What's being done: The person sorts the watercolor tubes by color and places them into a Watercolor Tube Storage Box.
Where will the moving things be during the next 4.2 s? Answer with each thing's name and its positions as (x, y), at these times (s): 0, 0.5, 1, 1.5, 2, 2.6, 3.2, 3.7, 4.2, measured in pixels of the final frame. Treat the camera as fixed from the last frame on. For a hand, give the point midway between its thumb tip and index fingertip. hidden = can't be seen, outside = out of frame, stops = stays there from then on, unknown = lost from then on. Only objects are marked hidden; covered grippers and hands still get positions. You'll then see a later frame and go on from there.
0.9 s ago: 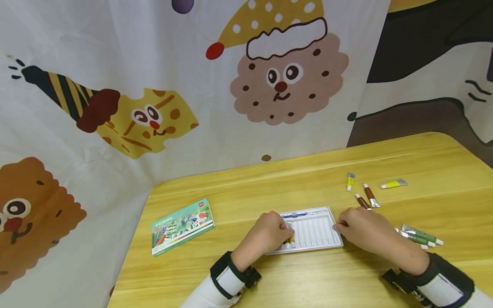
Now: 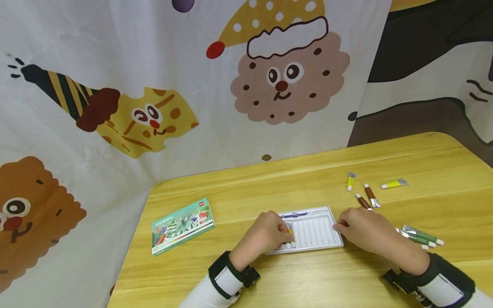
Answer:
golden yellow paint tube: (407, 244) (407, 244) (407, 244) (407, 244) (408, 244) (397, 240) (342, 205) (306, 228) (295, 218)
left hand: (292, 244) (292, 245) (288, 237) (288, 237) (288, 238) (288, 238) (304, 217) (317, 231) (301, 222)
right hand: (343, 232) (343, 232) (343, 232) (365, 209) (411, 242) (403, 241) (348, 210) (320, 230) (325, 216)

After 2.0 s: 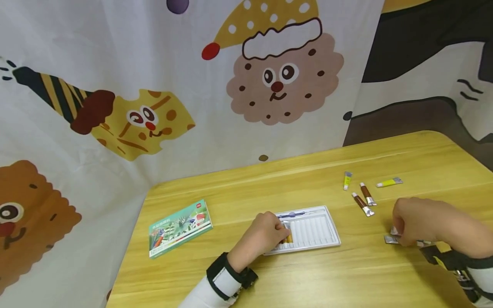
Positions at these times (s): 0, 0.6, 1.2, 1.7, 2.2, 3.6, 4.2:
golden yellow paint tube: (404, 241) (393, 238) (339, 204) (304, 228) (293, 218) (292, 235) (294, 236)
left hand: (286, 238) (286, 238) (301, 217) (314, 230) (299, 222) (287, 236) (294, 239)
right hand: (406, 239) (399, 239) (344, 209) (317, 229) (322, 215) (336, 229) (337, 229)

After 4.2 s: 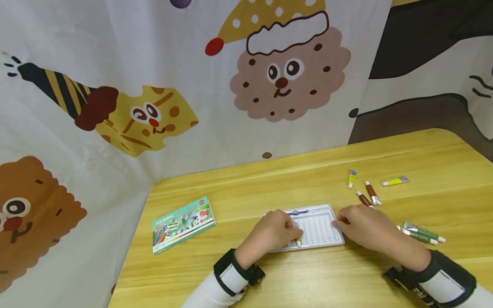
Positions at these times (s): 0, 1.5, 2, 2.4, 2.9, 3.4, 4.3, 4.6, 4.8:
left hand: (297, 238) (295, 239) (295, 237) (281, 228) (263, 233) (259, 234) stops
right hand: (341, 228) (341, 229) (342, 229) (342, 228) (342, 229) (341, 228) (363, 185) (357, 184) (358, 183)

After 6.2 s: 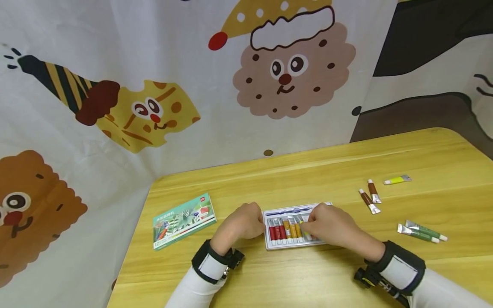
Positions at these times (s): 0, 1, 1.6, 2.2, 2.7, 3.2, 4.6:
right hand: (312, 233) (312, 235) (311, 238) (312, 237) (309, 234) (308, 235) (400, 184)

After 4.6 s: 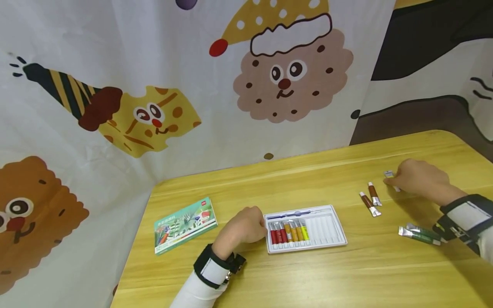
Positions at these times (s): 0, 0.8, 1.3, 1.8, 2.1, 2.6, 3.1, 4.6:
lemon yellow paint tube: (393, 181) (379, 174) (343, 196) (316, 221) (311, 231) stops
right hand: (400, 186) (383, 181) (347, 202) (319, 227) (316, 237) (314, 236) (314, 236) (317, 240)

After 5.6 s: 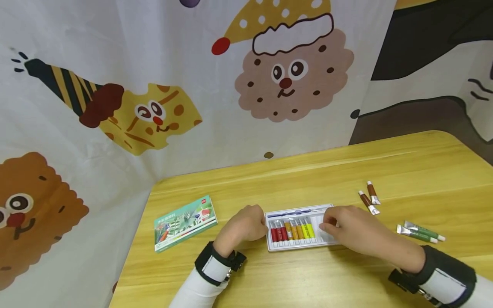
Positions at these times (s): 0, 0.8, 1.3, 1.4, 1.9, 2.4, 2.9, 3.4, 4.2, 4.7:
green paint tube: (417, 234) (416, 234) (415, 232) (416, 231) (409, 226) (361, 212) (321, 220) (315, 229) stops
right hand: (326, 229) (415, 237) (422, 242) (423, 241) (414, 236) (362, 215) (323, 225) (317, 233) (322, 236) (322, 236)

